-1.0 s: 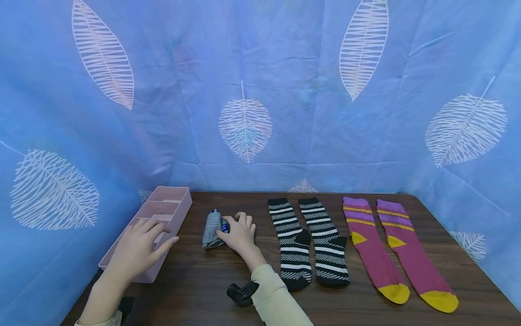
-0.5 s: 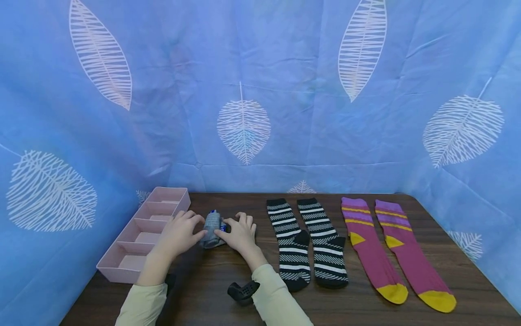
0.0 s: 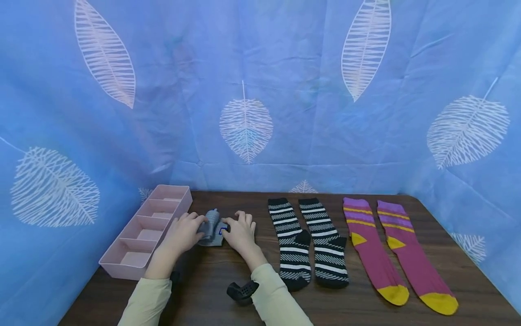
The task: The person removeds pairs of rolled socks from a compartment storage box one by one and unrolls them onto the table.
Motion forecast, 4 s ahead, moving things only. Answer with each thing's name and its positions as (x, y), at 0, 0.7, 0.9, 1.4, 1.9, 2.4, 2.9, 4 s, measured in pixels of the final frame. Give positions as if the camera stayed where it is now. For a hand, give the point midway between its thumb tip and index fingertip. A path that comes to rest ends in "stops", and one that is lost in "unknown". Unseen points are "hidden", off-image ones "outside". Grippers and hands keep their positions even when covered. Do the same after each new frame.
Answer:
pair of grey socks with blue labels: (212, 229) (214, 235) (215, 236) (219, 240) (223, 250) (222, 249) (221, 247) (222, 244)
left hand: (211, 228) (215, 232) (217, 233) (222, 235) (231, 237) (233, 230) (234, 225) (234, 219)
right hand: (228, 225) (227, 239) (225, 244) (219, 260) (221, 281) stops

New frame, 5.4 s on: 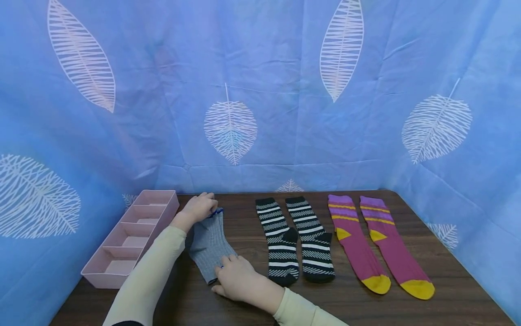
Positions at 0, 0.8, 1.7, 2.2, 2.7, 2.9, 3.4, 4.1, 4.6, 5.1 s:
pair of grey socks with blue labels: (210, 243) (221, 240) (216, 244) (228, 245) (236, 244) (239, 244) (241, 243) (241, 243) (241, 242) (237, 241)
left hand: (217, 212) (201, 241) (215, 284) (235, 292) (248, 293) (251, 293) (250, 290) (247, 295) (249, 293) (239, 293)
right hand: (222, 282) (243, 249) (232, 226) (234, 228) (240, 228) (242, 228) (248, 223) (252, 220) (253, 217) (245, 214)

